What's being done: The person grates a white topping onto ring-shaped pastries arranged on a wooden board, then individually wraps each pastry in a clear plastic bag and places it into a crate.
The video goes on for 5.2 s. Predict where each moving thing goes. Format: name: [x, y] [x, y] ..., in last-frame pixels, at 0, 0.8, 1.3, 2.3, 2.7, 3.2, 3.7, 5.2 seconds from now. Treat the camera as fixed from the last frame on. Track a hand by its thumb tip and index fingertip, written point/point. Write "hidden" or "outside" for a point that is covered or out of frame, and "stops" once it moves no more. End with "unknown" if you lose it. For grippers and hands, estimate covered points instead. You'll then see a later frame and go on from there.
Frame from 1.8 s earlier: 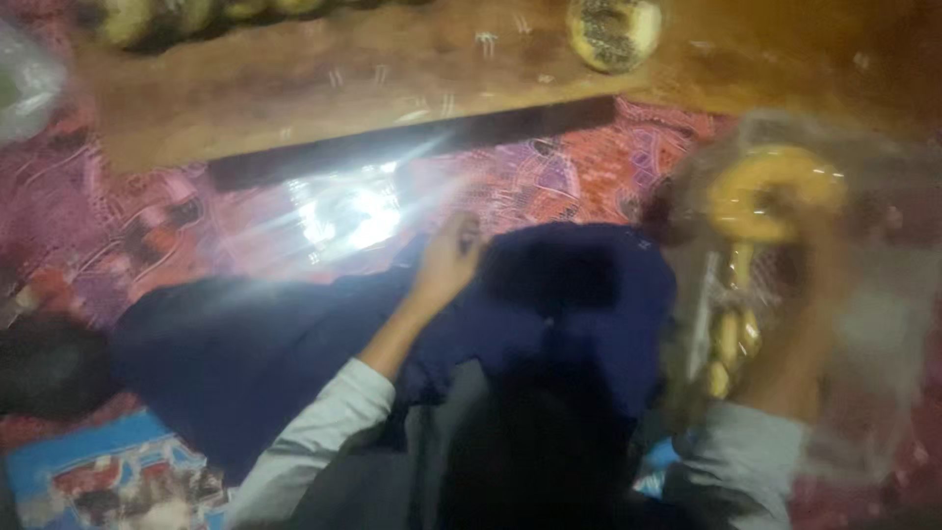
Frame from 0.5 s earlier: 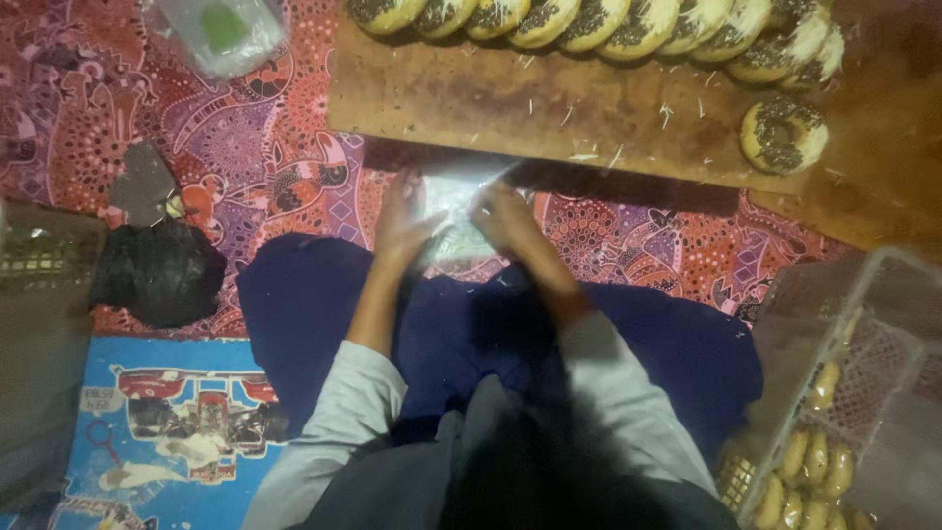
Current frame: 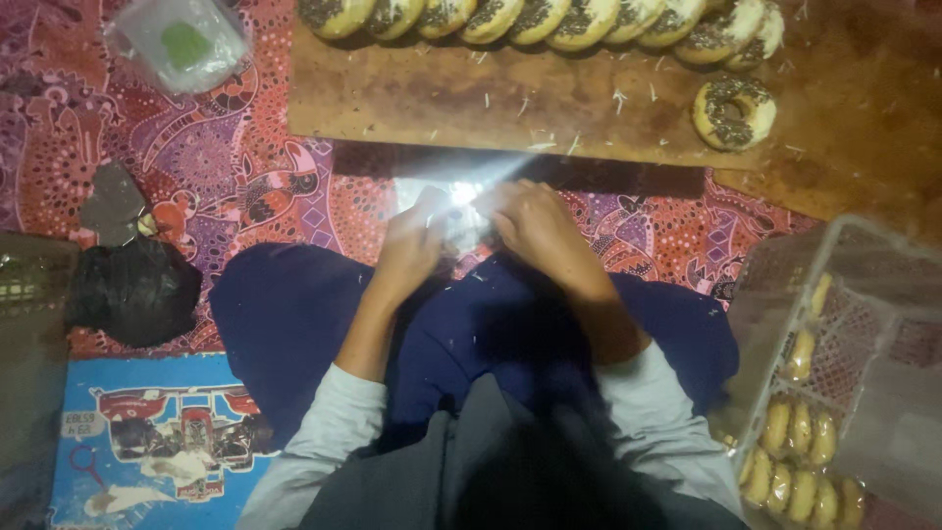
ring pastry with chocolate and white topping: [733, 113] [733, 113] [733, 113] [607, 216] [586, 222] [534, 232] [545, 271] [535, 109]
clear plastic bag with green label: [456, 218] [489, 218] [578, 187] [496, 138] [453, 165] [433, 180] [411, 178] [454, 207]
left hand: [442, 215]/[450, 209] [512, 218]/[506, 198] [545, 153]/[549, 142] [440, 134]/[475, 91] [393, 151]/[447, 107] [408, 180]/[432, 146] [343, 170]/[395, 124] [420, 189]/[412, 175]
right hand: [495, 217]/[485, 205] [558, 228]/[547, 206] [628, 218]/[640, 194] [582, 251]/[634, 181] [564, 259]/[619, 193] [521, 259]/[569, 198] [528, 296]/[571, 231] [488, 228]/[496, 185]

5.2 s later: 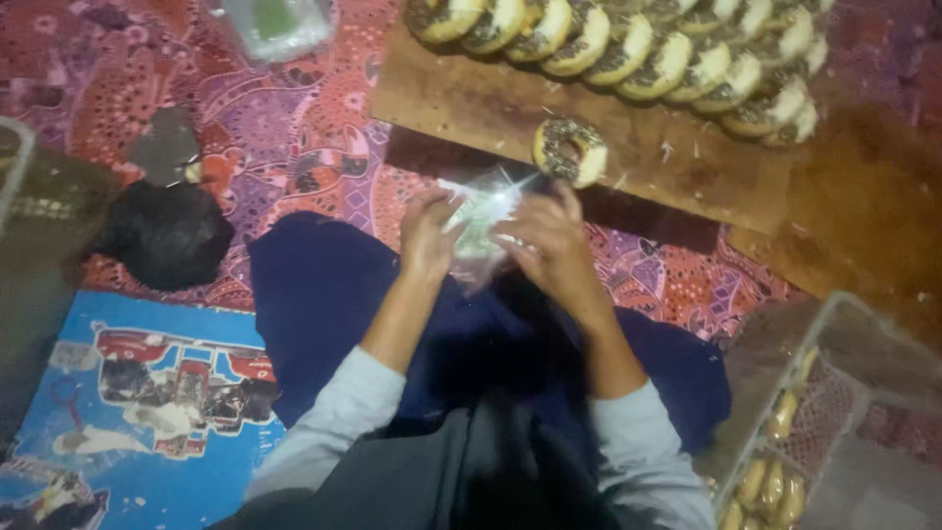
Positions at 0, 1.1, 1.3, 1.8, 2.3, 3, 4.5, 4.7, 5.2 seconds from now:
ring pastry with chocolate and white topping: [570, 152] [570, 152] [570, 152] [570, 152] [544, 216] [407, 257] [377, 336] [365, 303] [370, 292]
clear plastic bag with green label: [480, 224] [504, 202] [499, 220] [448, 196] [416, 174] [404, 256] [380, 329] [370, 302] [370, 293]
left hand: [444, 204]/[438, 189] [507, 245]/[486, 197] [479, 201]/[471, 177] [411, 165]/[432, 157] [370, 163]/[416, 135] [421, 291]/[419, 270] [323, 312]/[347, 304] [318, 321]/[329, 322] [352, 319]/[354, 325]
right hand: [509, 247]/[524, 209] [505, 248]/[515, 213] [554, 222]/[551, 210] [637, 199]/[702, 155] [521, 247]/[555, 193] [437, 271]/[427, 237] [394, 296]/[379, 299] [408, 275]/[407, 285] [456, 277]/[463, 267]

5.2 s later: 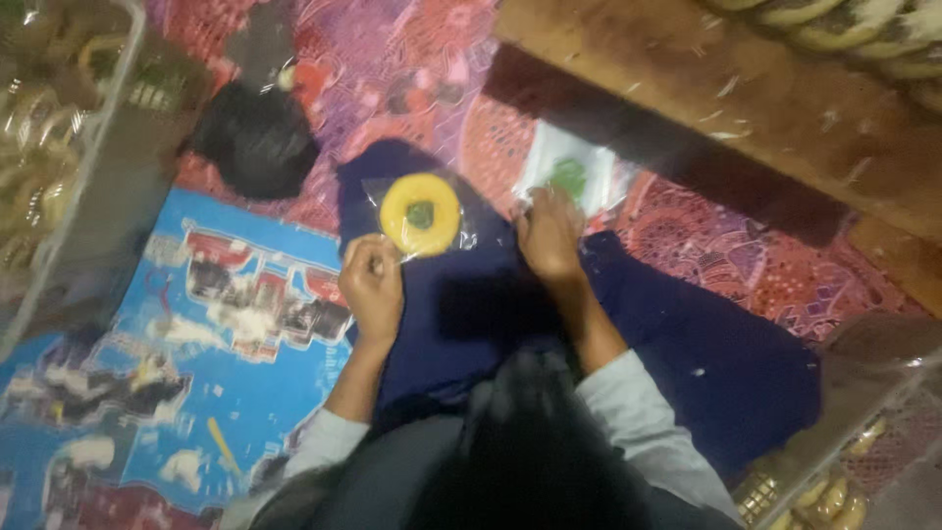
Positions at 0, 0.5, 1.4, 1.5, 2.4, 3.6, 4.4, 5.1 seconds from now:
ring pastry with chocolate and white topping: [419, 215] [625, 234] [638, 228] stops
clear plastic bag with green label: [419, 215] [624, 235] [638, 228] stops
ring pastry with chocolate and white topping: outside outside outside outside [468, 34] [365, 253] [352, 238] [417, 232]
clear plastic bag with green label: [571, 174] [557, 185] [567, 149] [542, 140] [458, 34] [375, 245] [363, 232] [420, 236]
left hand: [399, 242]/[400, 247] [538, 158]/[544, 148] [561, 189]/[540, 147] [515, 140]/[481, 85] [377, 17]/outside [359, 227]/[368, 213] [364, 226]/[364, 211] [360, 218]/[353, 201]
right hand: [512, 211]/[521, 201] [646, 213]/[671, 216] [558, 169]/[579, 114] [522, 176]/[530, 117] [491, 107]/[538, 21] [411, 224]/[416, 210] [412, 201]/[400, 175] [452, 230]/[439, 204]

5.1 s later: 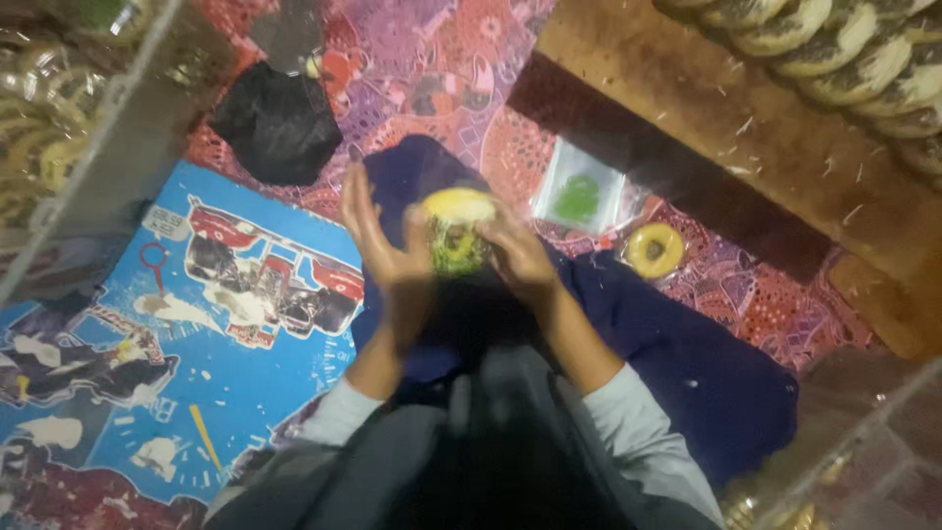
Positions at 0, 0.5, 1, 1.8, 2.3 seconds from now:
ring pastry with chocolate and white topping: [458, 231] [457, 193] [607, 231] [666, 272] [666, 272]
clear plastic bag with green label: [458, 236] [456, 193] [606, 231] [666, 272] [666, 272]
clear plastic bag with green label: [580, 190] [580, 190] [580, 190] [619, 195] [594, 170]
left hand: [410, 210]/[401, 194] [410, 226]/[410, 240] [568, 227]/[563, 223] [590, 171]/[582, 125] [552, 148]/[559, 117]
right hand: [485, 234]/[472, 208] [510, 199]/[510, 219] [621, 241]/[631, 225] [627, 190]/[635, 177] [574, 198]/[588, 153]

